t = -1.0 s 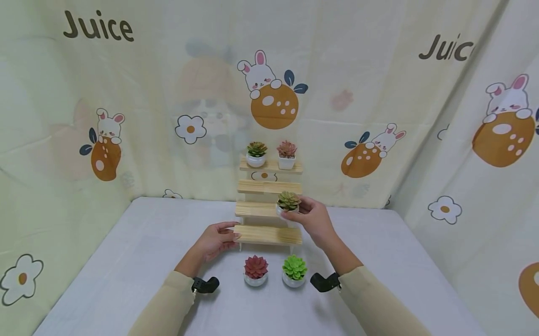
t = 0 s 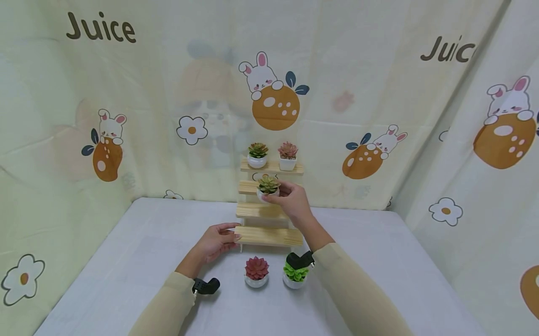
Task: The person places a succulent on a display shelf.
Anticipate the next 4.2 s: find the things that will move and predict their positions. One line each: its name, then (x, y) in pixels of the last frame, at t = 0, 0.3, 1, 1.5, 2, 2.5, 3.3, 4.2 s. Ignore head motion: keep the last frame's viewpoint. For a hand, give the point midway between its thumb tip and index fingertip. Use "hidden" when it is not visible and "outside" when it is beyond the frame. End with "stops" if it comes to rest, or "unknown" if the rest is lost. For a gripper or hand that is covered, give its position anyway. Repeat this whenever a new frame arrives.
olive-green succulent in white pot: (269, 189) (265, 187) (260, 179) stops
right hand: (275, 188) (272, 185) (266, 179) (266, 179) (265, 181) (281, 182) (307, 213) (305, 263)

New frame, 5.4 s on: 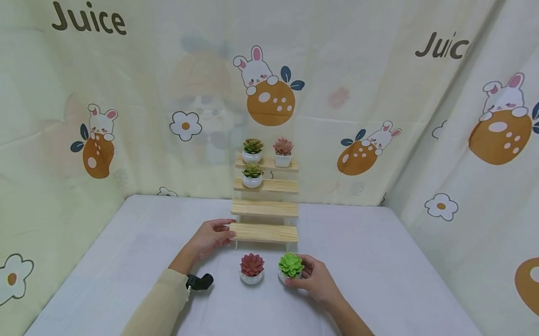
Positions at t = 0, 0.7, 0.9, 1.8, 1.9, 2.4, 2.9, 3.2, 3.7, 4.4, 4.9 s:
bright green succulent in white pot: (291, 268) (290, 268) (290, 268) (284, 256) (284, 254) (282, 240) (283, 227) (283, 219) (285, 205) (285, 187) (284, 179)
right hand: (295, 265) (295, 264) (295, 264) (289, 253) (288, 251) (289, 239) (289, 225) (290, 217) (292, 203) (291, 186) (290, 179)

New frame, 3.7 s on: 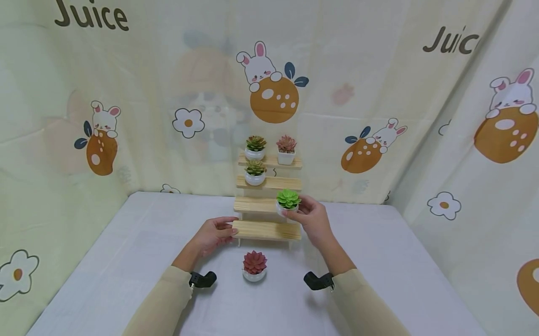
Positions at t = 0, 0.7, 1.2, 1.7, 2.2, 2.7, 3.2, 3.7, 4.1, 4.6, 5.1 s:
bright green succulent in white pot: (288, 203) (288, 185) (287, 177) stops
right hand: (295, 201) (295, 184) (293, 177) (294, 175) (293, 176) (298, 178) (296, 198) (289, 229) (278, 250) (266, 263) (261, 263)

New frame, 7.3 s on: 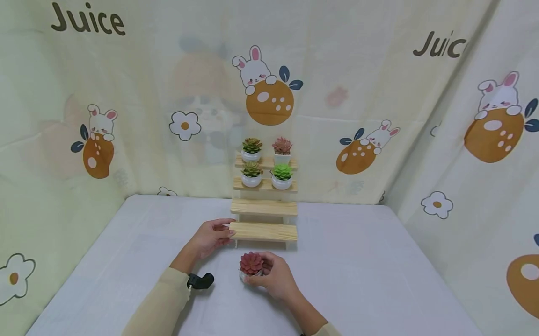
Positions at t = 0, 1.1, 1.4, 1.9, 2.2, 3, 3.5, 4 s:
dark red succulent in white pot: (251, 267) (252, 251) (252, 244) (252, 229) (252, 220) (251, 203) stops
right hand: (257, 264) (258, 246) (258, 240) (259, 226) (259, 217) (257, 201) stops

